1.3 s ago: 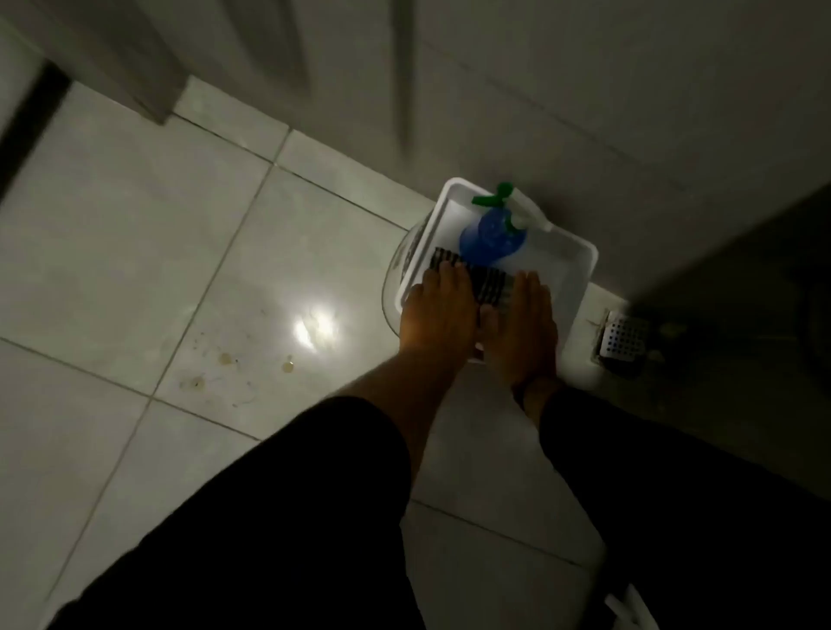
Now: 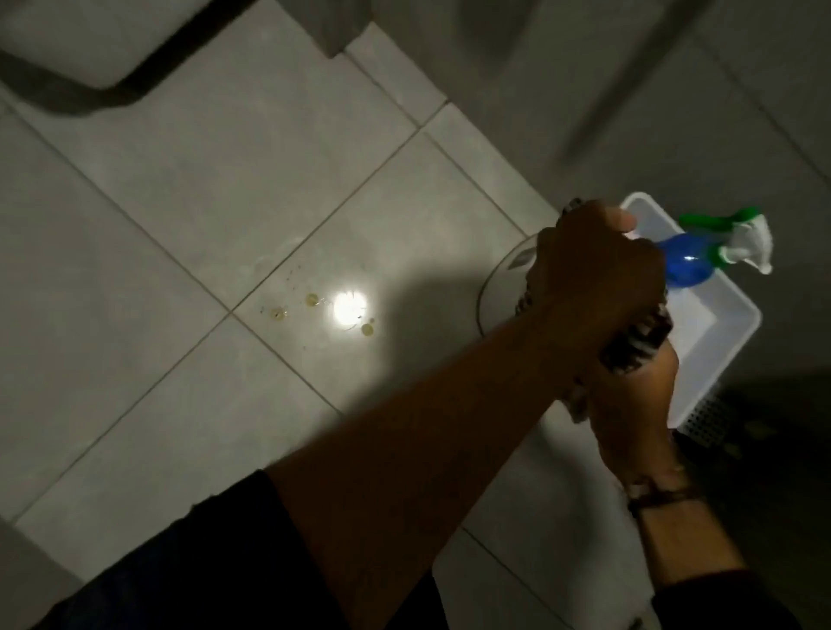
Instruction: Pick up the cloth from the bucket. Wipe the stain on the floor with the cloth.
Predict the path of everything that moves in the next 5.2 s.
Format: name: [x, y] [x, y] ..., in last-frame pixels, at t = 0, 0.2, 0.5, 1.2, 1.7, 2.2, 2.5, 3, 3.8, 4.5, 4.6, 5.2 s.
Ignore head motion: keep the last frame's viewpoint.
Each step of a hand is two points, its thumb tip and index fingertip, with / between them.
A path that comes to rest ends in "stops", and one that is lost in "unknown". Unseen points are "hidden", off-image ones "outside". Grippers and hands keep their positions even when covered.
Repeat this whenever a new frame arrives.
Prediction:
black and white checkered cloth: [623, 335] [480, 304] [400, 286] [347, 259] [335, 338] [352, 373] [335, 384] [288, 232] [284, 268] [316, 398] [351, 355] [392, 331]
right hand: [570, 319]/[569, 314] [448, 296]/[449, 281] [397, 282]/[399, 276] [325, 271]/[341, 239] [336, 365]/[331, 330] [358, 394]/[353, 362] [334, 428]/[316, 389] [287, 251]/[289, 224] [277, 313]/[273, 285] [327, 426]/[298, 402] [357, 370]/[347, 339] [370, 350]/[395, 328]

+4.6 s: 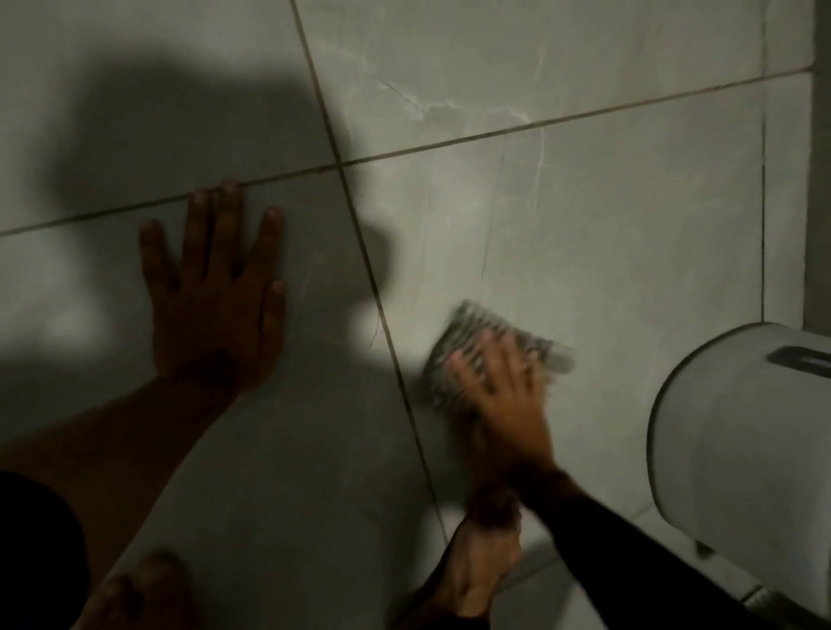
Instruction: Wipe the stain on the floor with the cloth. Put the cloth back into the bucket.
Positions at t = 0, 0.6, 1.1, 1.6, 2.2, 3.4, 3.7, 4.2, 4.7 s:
black and white checkered cloth: [486, 360] [581, 362] [352, 216] [445, 141] [388, 315] [766, 580] outside outside outside
left hand: [272, 281]/[259, 208] [273, 278]/[258, 205] [270, 278]/[261, 208] [274, 284]/[261, 208] [271, 282]/[258, 210] [486, 529]/[480, 550] outside outside outside
right hand: [476, 386]/[486, 329] [517, 368]/[559, 349] [316, 274]/[314, 201] [389, 216]/[405, 165] [365, 379]/[367, 321] outside/[763, 512] unknown

